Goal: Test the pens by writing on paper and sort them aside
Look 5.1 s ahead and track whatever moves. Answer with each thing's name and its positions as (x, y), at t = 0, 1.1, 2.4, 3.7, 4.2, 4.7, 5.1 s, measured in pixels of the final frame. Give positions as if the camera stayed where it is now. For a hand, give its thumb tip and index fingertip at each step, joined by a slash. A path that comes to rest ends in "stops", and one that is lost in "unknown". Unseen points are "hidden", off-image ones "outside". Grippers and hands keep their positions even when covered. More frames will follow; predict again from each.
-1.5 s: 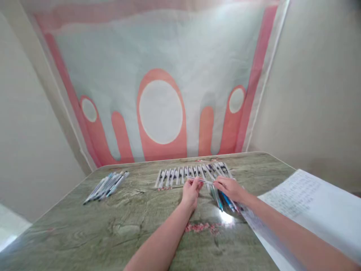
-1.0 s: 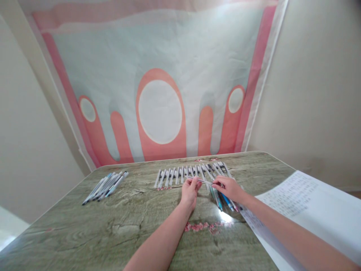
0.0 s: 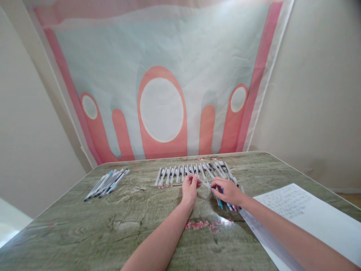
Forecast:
clear gray pen: (197, 179) (189, 173) (209, 199) stops
clear pen with a black tip: hidden hidden hidden hidden hidden (129, 176) (203, 185)
thin pen refill with a clear tip: hidden (205, 180) (213, 200) (213, 200) (213, 200) (213, 200) hidden
left hand: (197, 176)/(197, 178) (191, 171)/(191, 175) (208, 190)/(207, 188) (201, 189)/(203, 184) (138, 177)/(138, 175) (134, 178)/(134, 178) (198, 192)/(200, 190)
right hand: (214, 190)/(213, 190) (215, 187)/(216, 190) (210, 191)/(212, 190) (216, 182)/(215, 185) (216, 185)/(215, 186) (216, 185)/(214, 185) (214, 181)/(210, 180)

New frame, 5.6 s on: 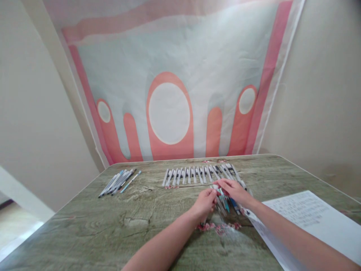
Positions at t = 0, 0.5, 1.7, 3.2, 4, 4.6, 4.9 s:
clear pen with a black tip: (214, 192) (214, 193) (203, 186) (216, 194) (238, 239) (214, 217) (202, 206)
left hand: (217, 189)/(220, 196) (218, 191)/(221, 198) (207, 188)/(204, 186) (218, 195)/(221, 207) outside (275, 267)/(282, 261) (211, 186)/(216, 195)
right hand: (220, 182)/(214, 184) (217, 187)/(215, 190) (220, 184)/(217, 185) (218, 187)/(219, 191) (230, 174)/(231, 178) (207, 190)/(209, 192) (209, 191)/(209, 191)

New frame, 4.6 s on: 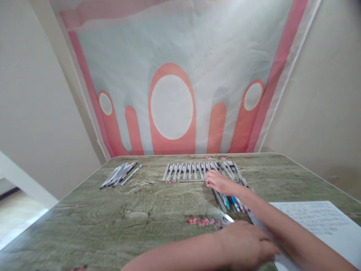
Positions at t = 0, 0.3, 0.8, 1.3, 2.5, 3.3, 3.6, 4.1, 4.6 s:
clear pen with a black tip: (214, 213) (202, 202) (200, 194) (198, 177) (194, 177) (194, 177) (194, 177) (193, 177) (175, 173)
left hand: (275, 265)/(282, 259) (212, 182)/(217, 191) (195, 177)/(200, 176) (197, 176)/(199, 173) (193, 176)/(191, 178) (193, 176)/(190, 178) (192, 176)/(191, 178) (192, 176)/(190, 178) (176, 172)/(177, 174)
right hand: (208, 185)/(209, 188) (210, 187)/(210, 187) (208, 182)/(210, 186) (204, 188)/(208, 194) (205, 183)/(208, 188) (206, 180)/(207, 187) (205, 181)/(206, 187) (206, 184)/(205, 185) (216, 182)/(217, 184)

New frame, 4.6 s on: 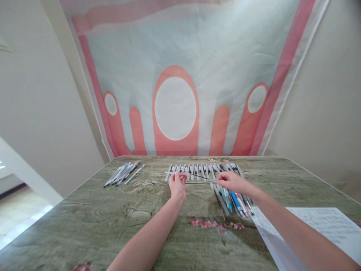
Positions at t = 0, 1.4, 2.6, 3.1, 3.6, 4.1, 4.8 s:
clear pen with a black tip: (177, 174) (207, 194) (210, 201) stops
white pen with a light blue end: (134, 175) (134, 175) (134, 175) (134, 175) (134, 175) (160, 179) (208, 186)
thin black pen refill: (204, 178) (210, 201) (214, 203) stops
left hand: (179, 172)/(179, 175) (209, 197)/(211, 195) (209, 196)/(209, 190) (209, 195)/(211, 191) (173, 171)/(173, 169) unknown
right hand: (219, 184)/(220, 186) (212, 193)/(214, 190) (212, 184)/(214, 187) (213, 184)/(215, 187) (214, 183)/(216, 186) (214, 183)/(216, 188) (214, 176)/(212, 180)

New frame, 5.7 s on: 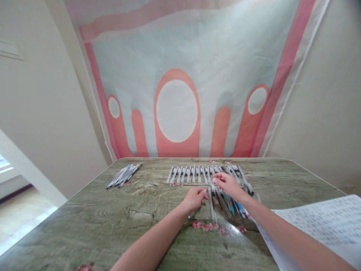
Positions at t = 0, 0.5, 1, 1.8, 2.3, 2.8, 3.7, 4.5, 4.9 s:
white pen with a light blue end: (204, 192) (195, 198) (199, 185) (201, 200) (204, 194) stops
left hand: (207, 190)/(208, 198) (207, 190)/(206, 193) (207, 187)/(205, 189) (209, 183)/(209, 181) (213, 187)/(208, 187) (210, 183)/(210, 187) stops

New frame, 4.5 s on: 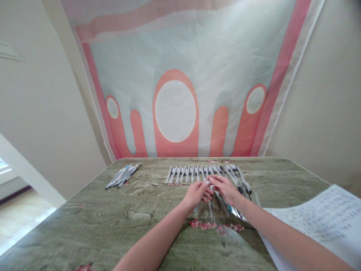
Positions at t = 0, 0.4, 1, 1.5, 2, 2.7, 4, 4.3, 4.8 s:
white pen with a light blue end: (201, 196) (202, 193) (201, 194) (186, 192) (191, 195) (192, 193) (199, 199) (201, 199) (199, 201)
thin black pen refill with a white tip: hidden hidden hidden (212, 185) (201, 196) (202, 198) stops
left hand: (208, 183)/(209, 188) (206, 182)/(208, 187) (209, 184)/(211, 189) (199, 187)/(198, 192) (204, 191)/(202, 190) (201, 191)/(198, 190) (198, 186)/(199, 191) (199, 188)/(200, 193) (153, 173)/(153, 173)
right hand: (212, 179)/(208, 179) (213, 178)/(211, 179) (213, 179)/(213, 182) (218, 174)/(219, 177) (209, 182)/(209, 184) (207, 190)/(210, 191) (209, 188)/(211, 192) (209, 188)/(211, 192) (209, 188)/(213, 194)

